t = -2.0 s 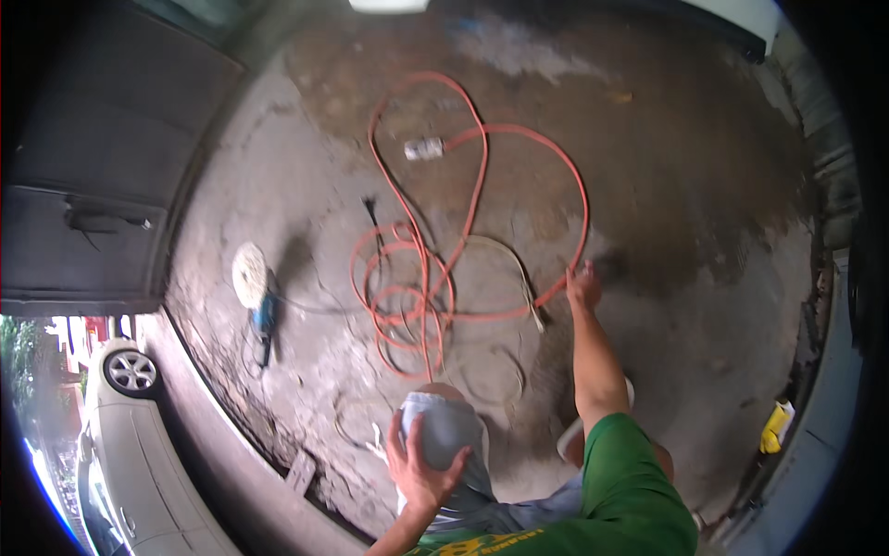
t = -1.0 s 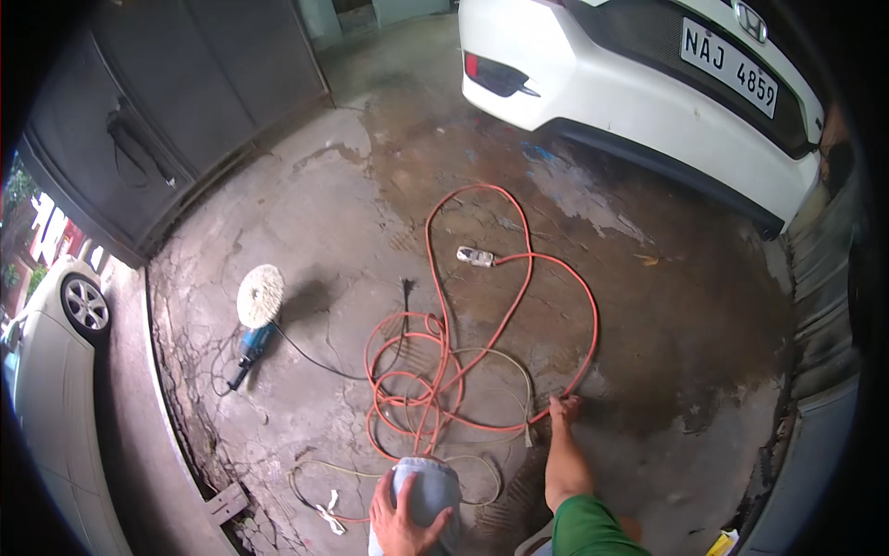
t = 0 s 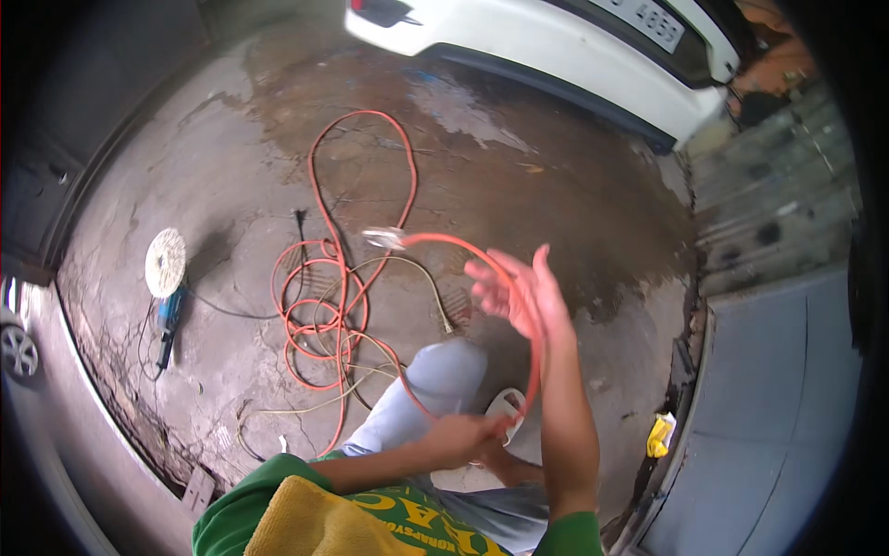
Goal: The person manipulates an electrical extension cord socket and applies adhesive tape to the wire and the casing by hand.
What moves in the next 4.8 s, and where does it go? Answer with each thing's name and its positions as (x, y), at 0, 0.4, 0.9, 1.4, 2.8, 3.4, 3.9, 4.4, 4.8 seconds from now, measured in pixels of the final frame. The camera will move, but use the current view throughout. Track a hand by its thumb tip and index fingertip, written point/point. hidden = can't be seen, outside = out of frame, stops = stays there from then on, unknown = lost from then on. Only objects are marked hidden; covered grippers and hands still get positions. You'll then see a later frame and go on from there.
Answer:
orange extension cord with white socket: (385, 238) (679, 204) (511, 234) (544, 291) (550, 338) (499, 349) (499, 356) (489, 401) (451, 369)
left hand: (494, 442)/(507, 422) (495, 445)/(510, 417) (481, 218)/(502, 220) (537, 297)/(557, 294) (523, 359)/(528, 264) (531, 355)/(544, 342) (530, 357)/(545, 345) (540, 400)/(539, 402) (453, 365)/(475, 351)
right hand: (542, 242)/(489, 251) (654, 266)/(636, 249) (553, 351)/(534, 333) (567, 358)/(570, 351) (579, 387)/(588, 385) (551, 398)/(555, 381) (544, 403)/(554, 391) (554, 436)/(494, 452) (495, 409)/(481, 406)

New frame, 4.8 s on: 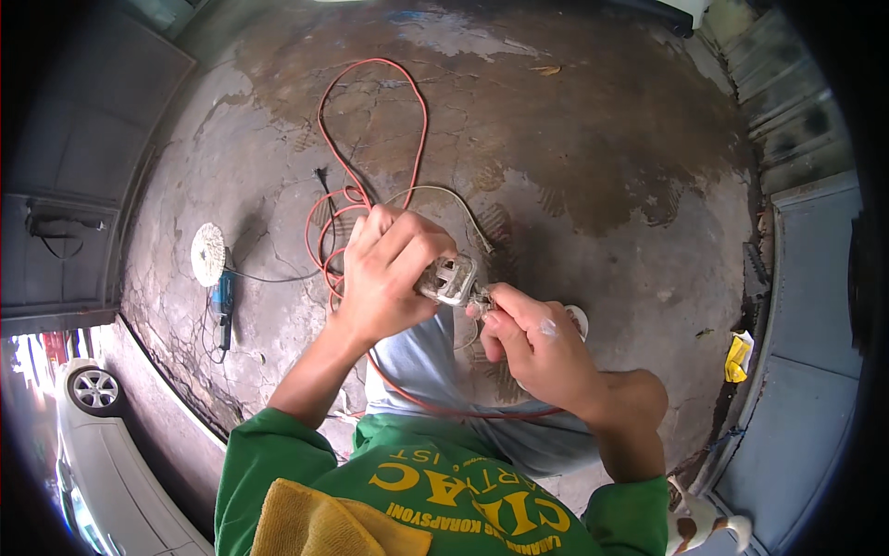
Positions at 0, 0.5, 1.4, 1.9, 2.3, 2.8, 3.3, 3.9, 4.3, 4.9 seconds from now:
orange extension cord with white socket: (449, 278) (481, 293) (482, 296) (520, 259) (468, 256) (178, 379) (366, 297) (446, 328) (481, 285) (486, 252)
left hand: (439, 270)/(450, 246) (496, 286)/(479, 259) (511, 273)/(488, 261) (536, 271)/(518, 238) (486, 262)/(458, 242) (166, 363)/(163, 363) (383, 299)/(358, 284) (436, 339)/(445, 305) (474, 295)/(475, 260) (494, 259)/(482, 247)
right hand: (492, 316)/(478, 314) (522, 295)/(508, 271) (510, 307)/(505, 286) (542, 268)/(535, 247) (487, 251)/(478, 244) (471, 259)/(454, 216) (487, 260)/(467, 227) (456, 323)/(450, 280) (493, 291)/(501, 289) (500, 254)/(499, 258)

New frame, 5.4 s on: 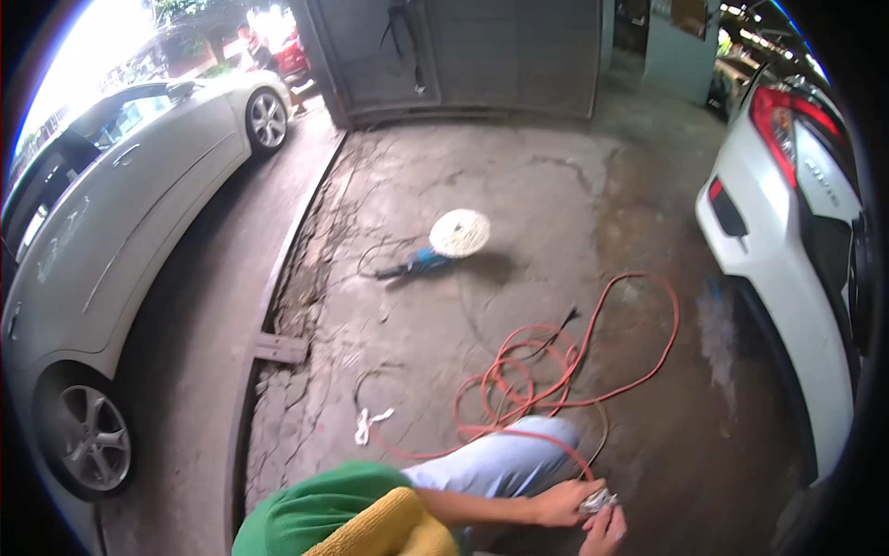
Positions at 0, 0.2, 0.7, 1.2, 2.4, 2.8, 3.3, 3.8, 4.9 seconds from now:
orange extension cord with white socket: (597, 500) (604, 491) (557, 407) (460, 337) (388, 363) (400, 367) (498, 404) (530, 423) (536, 417)
left hand: (591, 509)/(597, 493) (594, 500)/(600, 484) (566, 414)/(559, 402) (482, 334)/(476, 336) (415, 369)/(411, 371) (431, 374)/(427, 373) (509, 417)/(496, 403) (531, 440)/(520, 417) (545, 435)/(539, 401)
right hand: (607, 504)/(598, 506) (609, 501)/(601, 503) (618, 481)/(627, 469) (610, 457)/(610, 447) (531, 433)/(530, 415) (548, 432)/(546, 418) (541, 438)/(531, 427) (542, 442)/(539, 433) (565, 420)/(562, 421)

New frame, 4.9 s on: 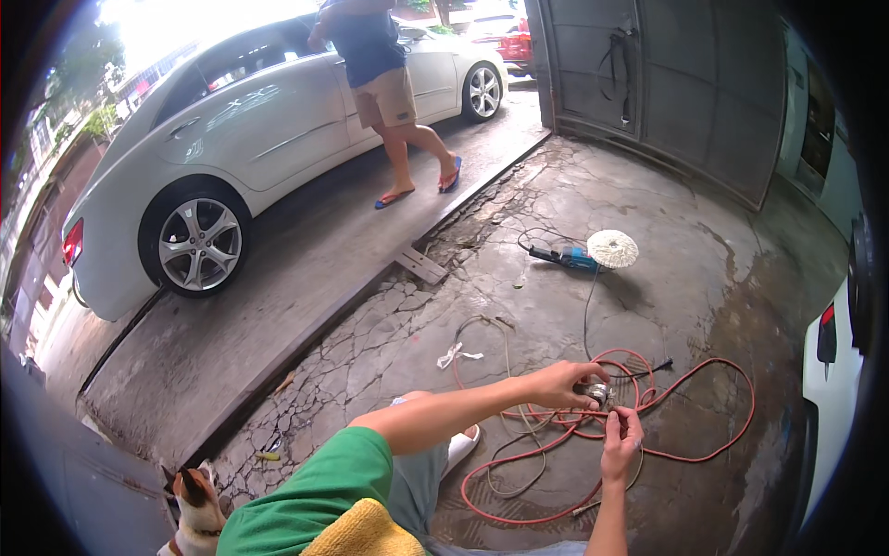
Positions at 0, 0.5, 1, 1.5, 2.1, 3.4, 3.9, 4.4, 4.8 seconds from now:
orange extension cord with white socket: (593, 393) (587, 417) (539, 404) (563, 399) (552, 400) (560, 398) (560, 357) (553, 312) (555, 326)
left hand: (592, 410)/(603, 382) (602, 387)/(601, 390) (556, 391)/(563, 363) (550, 415)/(566, 380) (544, 413)/(558, 390) (559, 411)/(561, 383) (560, 374)/(565, 340) (553, 332)/(561, 296) (556, 346)/(560, 314)
right hand: (613, 412)/(611, 413) (622, 414)/(618, 413) (581, 399)/(577, 401) (585, 407)/(581, 407) (558, 421)/(562, 416) (576, 408)/(564, 412) unknown

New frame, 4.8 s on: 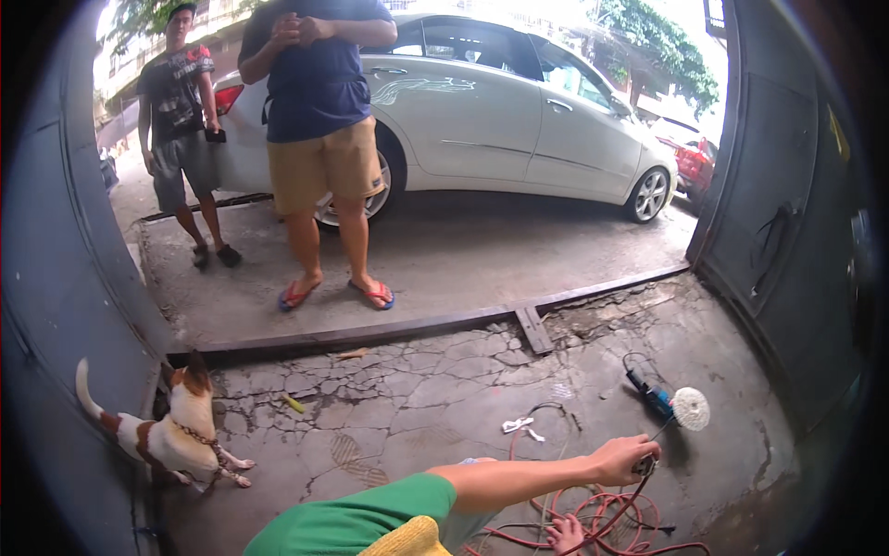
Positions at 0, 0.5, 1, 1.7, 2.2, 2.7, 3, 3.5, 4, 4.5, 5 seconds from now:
orange extension cord with white socket: (645, 461) (631, 439) (627, 458) (601, 539) (596, 546) (593, 551) (591, 549) (594, 547) (593, 549) (575, 549) outside
left hand: (635, 477)/(654, 454) (628, 456)/(635, 432) (607, 473)/(616, 454) (587, 545)/(613, 537) outside/(606, 543) outside/(604, 550) (575, 555)/(601, 550) (584, 547)/(603, 549) (589, 552)/(606, 548) (608, 549)/(607, 553) outside
right hand: (567, 526)/(567, 518) outside outside (588, 553)/(612, 546) outside outside outside outside outside outside outside

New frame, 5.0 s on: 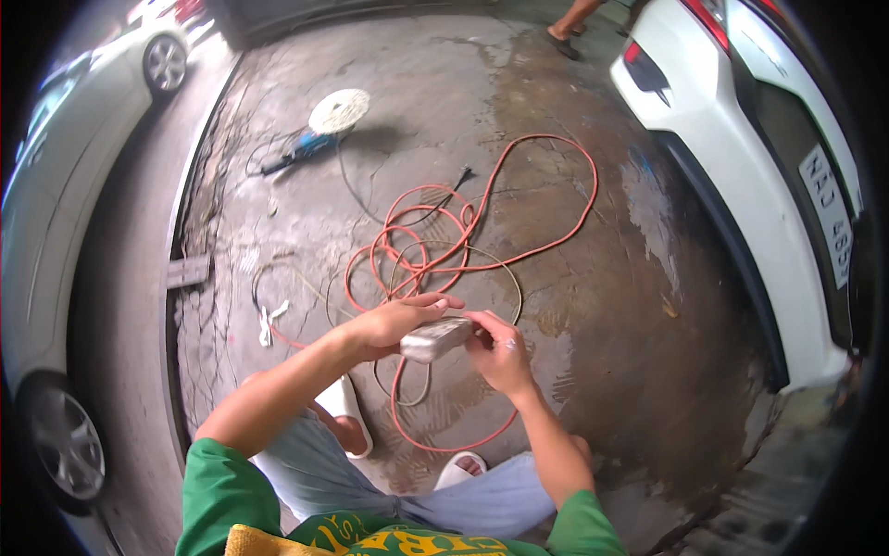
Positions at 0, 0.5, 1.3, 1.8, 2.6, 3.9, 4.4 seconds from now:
orange extension cord with white socket: (436, 336) (578, 298) (496, 214) (493, 211) (488, 201) (507, 211) (528, 211)
left hand: (446, 303)/(461, 310) (579, 305)/(573, 300) (500, 207)/(498, 215) (499, 205)/(503, 213) (475, 178)/(492, 191) (513, 225)/(510, 228) (526, 239)/(526, 203)
right hand: (469, 334)/(466, 319) (566, 341)/(564, 345) (517, 266)/(521, 257) (520, 261)/(531, 245) (498, 245)/(500, 243) (522, 259)/(539, 241) (509, 261)/(525, 248)

